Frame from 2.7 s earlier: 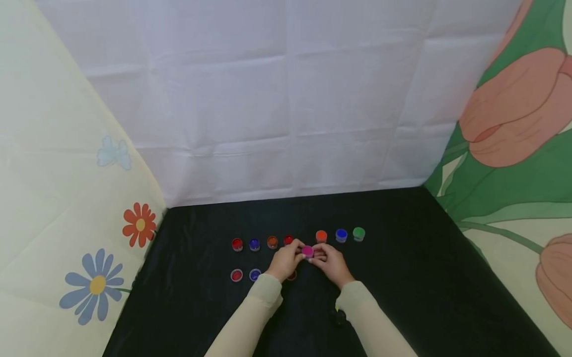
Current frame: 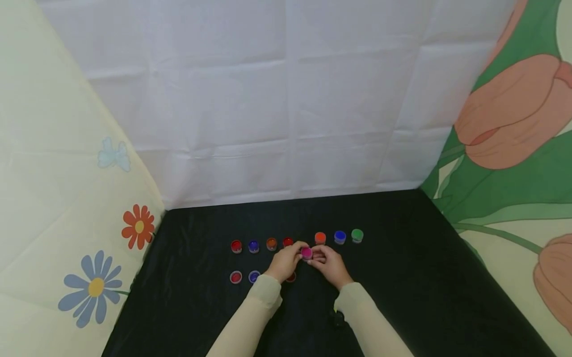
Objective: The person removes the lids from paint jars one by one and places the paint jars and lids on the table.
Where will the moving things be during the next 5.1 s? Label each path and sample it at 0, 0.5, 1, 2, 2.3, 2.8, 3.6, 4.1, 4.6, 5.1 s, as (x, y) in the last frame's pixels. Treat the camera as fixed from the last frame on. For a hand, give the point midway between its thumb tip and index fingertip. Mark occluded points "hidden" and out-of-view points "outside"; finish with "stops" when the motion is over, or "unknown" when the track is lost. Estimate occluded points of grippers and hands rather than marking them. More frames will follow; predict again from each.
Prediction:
pink paint jar: (307, 257) (306, 256) (306, 256) (307, 256) (307, 256) (308, 256) (308, 253) (307, 251) (306, 245) (306, 242)
pink jar lid: (307, 252) (307, 251) (306, 252) (306, 251) (306, 252) (306, 251) (298, 253) (304, 269) (310, 274) (311, 278)
left hand: (317, 252) (315, 251) (316, 253) (317, 253) (316, 251) (321, 251) (316, 254) (316, 271) (320, 277) (323, 278)
right hand: (321, 257) (321, 257) (321, 257) (321, 257) (321, 257) (321, 258) (321, 256) (321, 252) (320, 246) (320, 245)

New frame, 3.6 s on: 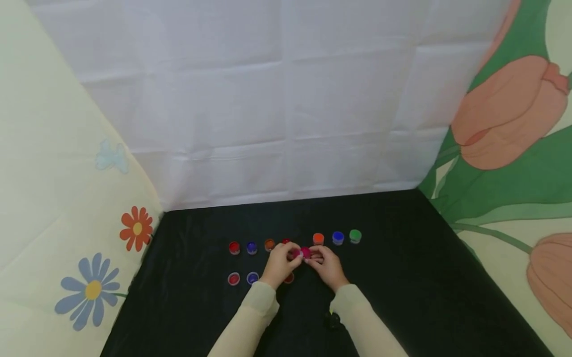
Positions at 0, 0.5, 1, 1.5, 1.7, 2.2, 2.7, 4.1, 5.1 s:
pink paint jar: (306, 254) (305, 251) (304, 245) stops
pink jar lid: (296, 254) (302, 269) (308, 275) (309, 279) (310, 278) (309, 277) hidden (310, 279) (310, 279)
orange paint jar: (318, 242) (318, 242) (318, 242) (318, 242) (318, 242) (318, 242) (318, 241) (321, 259) (319, 258)
orange jar lid: (318, 238) (318, 238) (318, 238) (318, 238) (318, 238) (318, 238) (318, 237) (320, 255) (320, 254)
left hand: (314, 255) (314, 272) (318, 278) (321, 278) (321, 279) (321, 274) (325, 251) (329, 258) (331, 259)
right hand: (319, 256) (318, 253) (318, 247) (318, 246) (318, 246) (326, 248) (338, 244) (337, 256) (334, 255)

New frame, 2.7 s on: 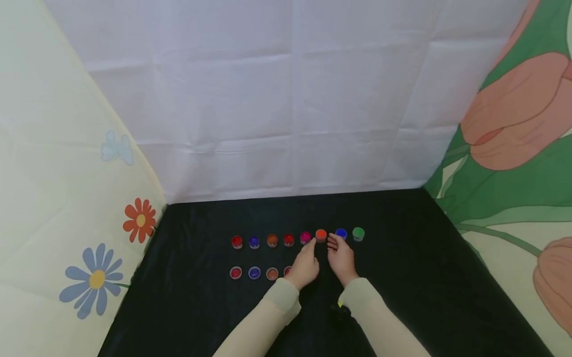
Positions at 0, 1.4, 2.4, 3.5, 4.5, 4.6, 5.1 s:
orange paint jar: (321, 238) (323, 256) stops
orange jar lid: (321, 234) (323, 252) stops
right hand: (341, 242) (340, 254) stops

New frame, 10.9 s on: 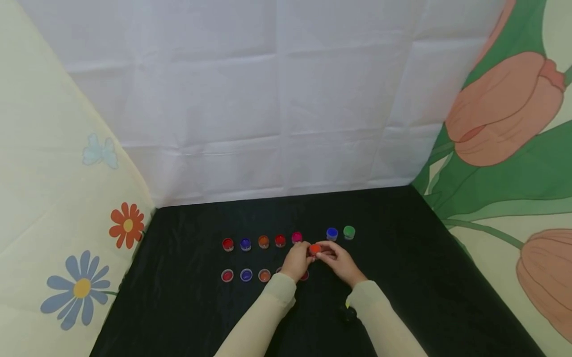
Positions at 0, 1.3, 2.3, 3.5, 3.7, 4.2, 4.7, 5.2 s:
orange paint jar: (315, 253) (316, 248) (315, 240) stops
orange jar lid: (316, 248) (329, 255) (321, 269) hidden hidden hidden (323, 271) (323, 271)
blue paint jar: (332, 236) (332, 236) (332, 236) (332, 236) (331, 236) (333, 247) stops
blue jar lid: (332, 232) (332, 232) (332, 232) (332, 232) (331, 231) (333, 242) stops
left hand: (325, 254) (326, 250) (324, 239) (339, 239) (338, 240) (340, 247) stops
right hand: (329, 250) (341, 256) (329, 271) (352, 240) (350, 239) (350, 246) stops

